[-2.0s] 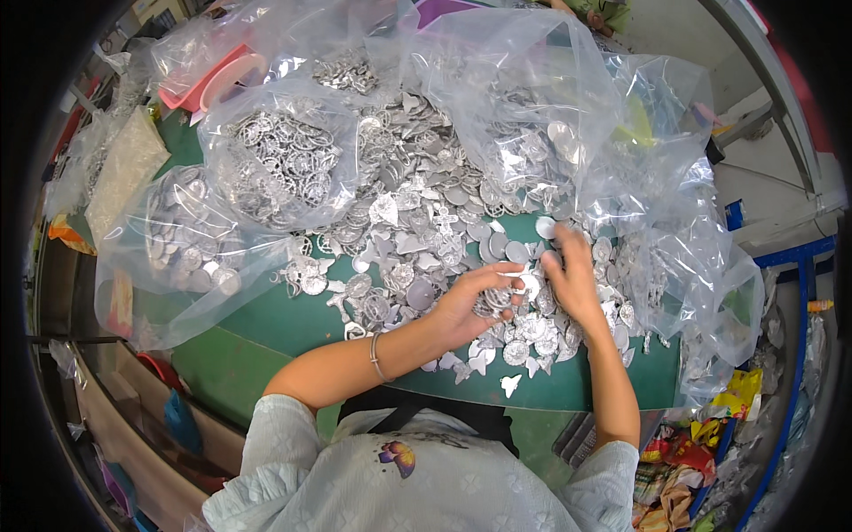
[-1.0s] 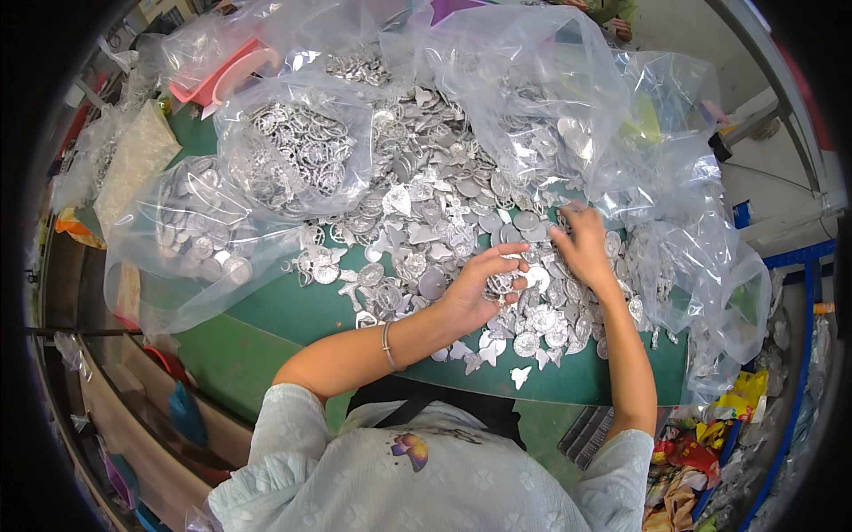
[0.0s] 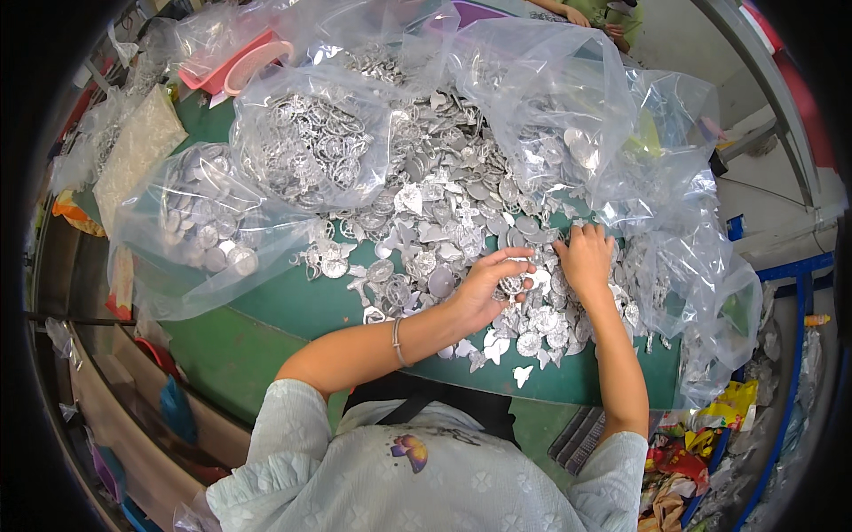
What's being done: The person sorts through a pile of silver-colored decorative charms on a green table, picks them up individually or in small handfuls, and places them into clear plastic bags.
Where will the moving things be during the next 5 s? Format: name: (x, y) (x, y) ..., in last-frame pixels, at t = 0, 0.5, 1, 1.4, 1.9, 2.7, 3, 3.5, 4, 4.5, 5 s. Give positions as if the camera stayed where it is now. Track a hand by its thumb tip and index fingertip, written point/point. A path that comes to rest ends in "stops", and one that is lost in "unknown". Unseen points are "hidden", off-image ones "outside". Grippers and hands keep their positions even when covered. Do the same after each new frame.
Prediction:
bunch of silver openwork charms: (511, 283) (513, 282) (523, 286) (524, 298) (520, 295) (524, 297) (524, 297) (530, 305) (519, 354) (532, 303) (519, 307)
left hand: (525, 266)/(531, 254) (528, 264)/(534, 252) (530, 255)/(545, 259) (538, 277)/(547, 272) (535, 273)/(545, 274) (540, 279)/(549, 274) (539, 277)/(548, 274) (548, 289)/(559, 289) (544, 361)/(559, 365) (539, 270)/(555, 272) (540, 274)/(551, 270)
right hand: (560, 247)/(570, 236) (560, 243)/(569, 232) (558, 245)/(559, 239) (549, 215)/(562, 204) (486, 200)/(504, 161) (489, 190)/(508, 153) (483, 190)/(502, 156) (495, 222)/(498, 192) (565, 282)/(567, 268) (565, 238)/(571, 236) (550, 218)/(551, 205)

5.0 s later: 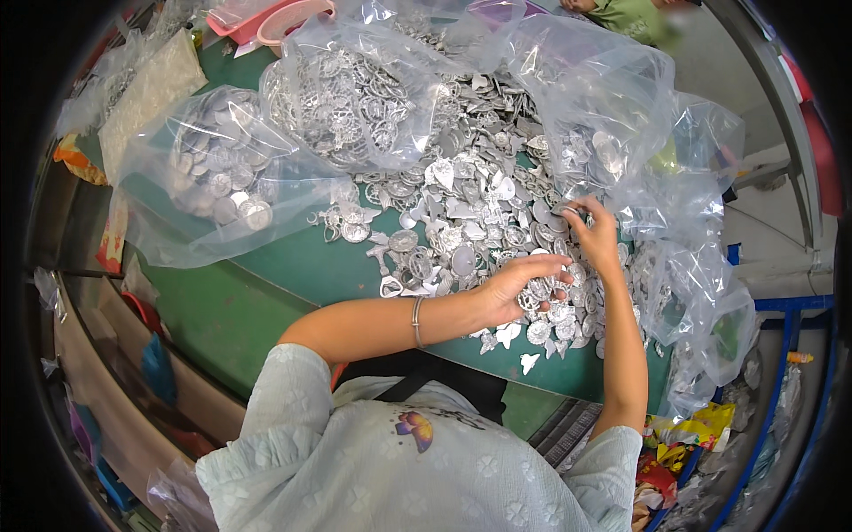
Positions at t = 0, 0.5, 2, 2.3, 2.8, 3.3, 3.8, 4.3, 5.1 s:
bunch of silver openwork charms: (535, 295) (536, 301) (528, 278) (525, 273) (520, 255) (481, 387) (435, 382) (438, 378) (435, 373)
silver openwork charm: (570, 213) (560, 267) hidden hidden hidden hidden hidden hidden hidden
handful of small silver charms: hidden hidden hidden hidden hidden (611, 304) (594, 301) (571, 306) (602, 318)
left hand: (561, 265)/(569, 264) (565, 275)/(576, 265) (545, 230)/(566, 253) (546, 238)/(555, 240) (542, 226)/(548, 224) (506, 365)/(515, 364) (460, 370)/(466, 368) (461, 363)/(467, 362) (456, 357)/(464, 356)
right hand: (570, 214)/(574, 202) (555, 236)/(557, 228) (596, 265)/(598, 254) (573, 281)/(577, 264) (589, 277)/(591, 276) (627, 295)/(620, 289) (578, 297)/(597, 287) (560, 302)/(574, 300) (568, 292)/(564, 275)

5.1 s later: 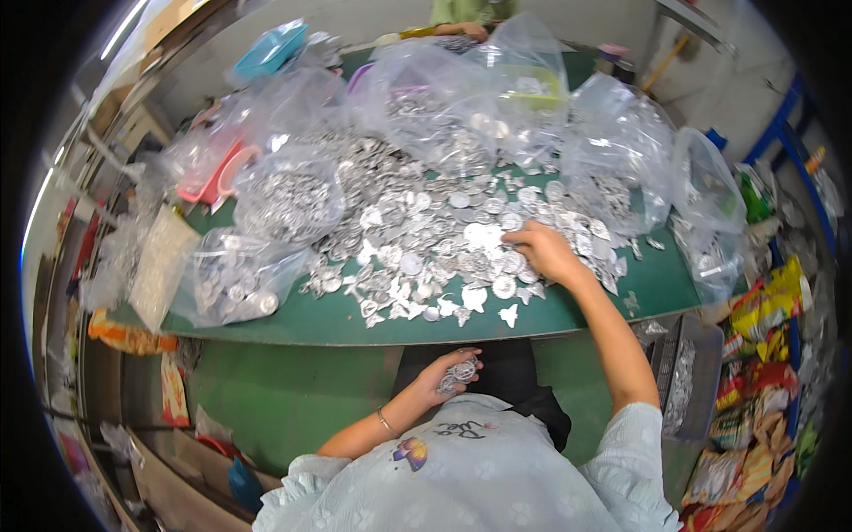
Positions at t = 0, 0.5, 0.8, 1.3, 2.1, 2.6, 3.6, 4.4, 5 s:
bunch of silver openwork charms: (458, 375) (454, 375) (465, 372) (466, 372) (478, 372) (488, 379) (500, 381) (487, 363) (493, 374)
handful of small silver charms: (562, 245) (582, 240) (682, 263) hidden hidden hidden hidden hidden hidden
small silver charm: hidden hidden hidden hidden hidden hidden (635, 252) (333, 118) hidden
small clear plastic bag of charms: (710, 255) (710, 255) (710, 255) (704, 253) (689, 233) stops
left hand: (467, 352)/(478, 351) (467, 352)/(476, 351) (477, 350)/(487, 350) (479, 348)/(487, 349) (490, 351)/(497, 352) (501, 356)/(511, 358) (510, 357)/(522, 358) (492, 343)/(502, 344) (496, 348)/(509, 350)
right hand: (523, 245)/(511, 235) (590, 219)/(584, 223) (690, 243)/(687, 243) (720, 239)/(735, 230) (700, 237)/(697, 237) (653, 244)/(655, 238) (637, 235)/(626, 229) (339, 94)/(335, 104) (467, 269)/(453, 240)

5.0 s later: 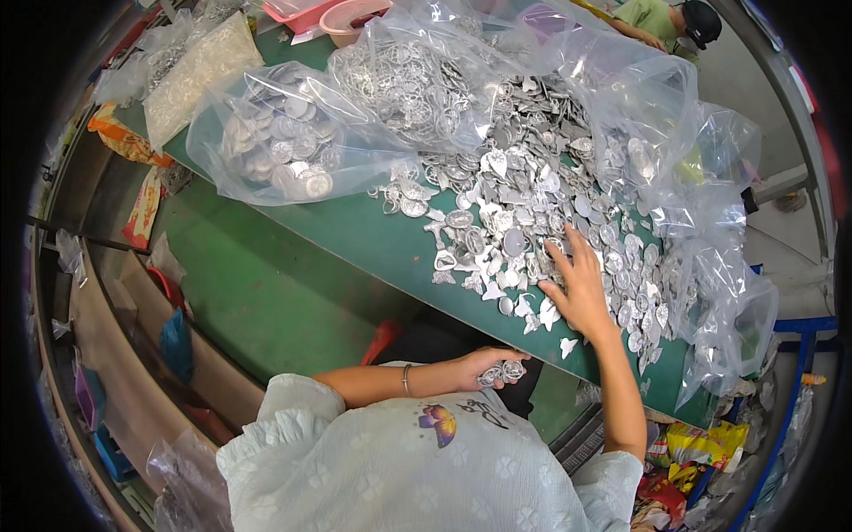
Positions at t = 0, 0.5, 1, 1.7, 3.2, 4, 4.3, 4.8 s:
bunch of silver openwork charms: (501, 374) (505, 392) (505, 373) (499, 357) (506, 358) (512, 362) (520, 341) (532, 309)
few small silver charms: hidden hidden hidden (591, 244) (616, 225) hidden hidden hidden
silver openwork charm: hidden hidden hidden hidden hidden (593, 253) (593, 276) hidden
left hand: (519, 354)/(525, 360) (533, 376)/(539, 382) (530, 350)/(543, 357) (520, 327)/(535, 332) (524, 329)/(540, 334) (531, 335)/(546, 339) (532, 309)/(549, 307) (538, 282)/(552, 270)
right hand: (552, 276)/(558, 242) (565, 233)/(569, 218) (547, 260)/(558, 253) (582, 241)/(592, 234) (622, 200)/(613, 198) (586, 252)/(600, 244) (591, 270)/(589, 276) (579, 279)/(590, 264)

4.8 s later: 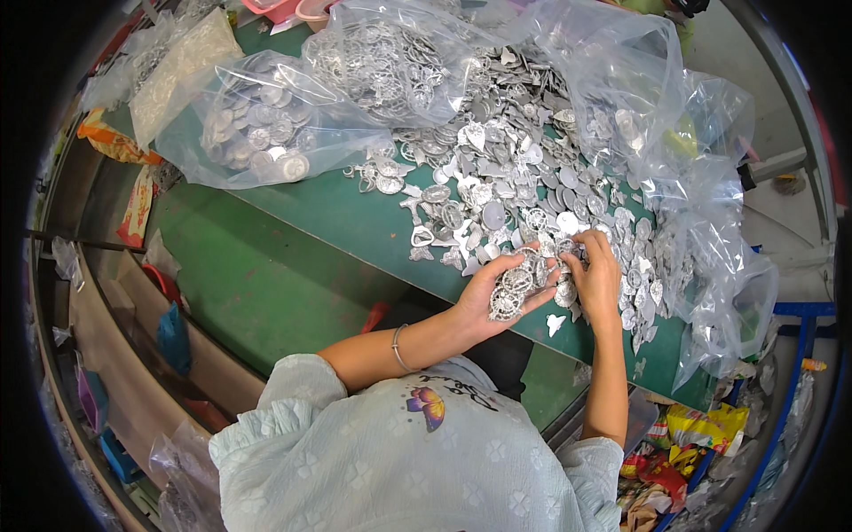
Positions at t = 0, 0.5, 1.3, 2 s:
bunch of silver openwork charms: (516, 286) (530, 267) hidden hidden
left hand: (521, 257)/(537, 245) (528, 235)/(548, 229) (388, 26)/(373, 8) (426, 116)/(423, 92)
right hand: (567, 255)/(578, 239) (579, 246)/(575, 247) (497, 132)/(491, 123) (465, 70)/(477, 67)

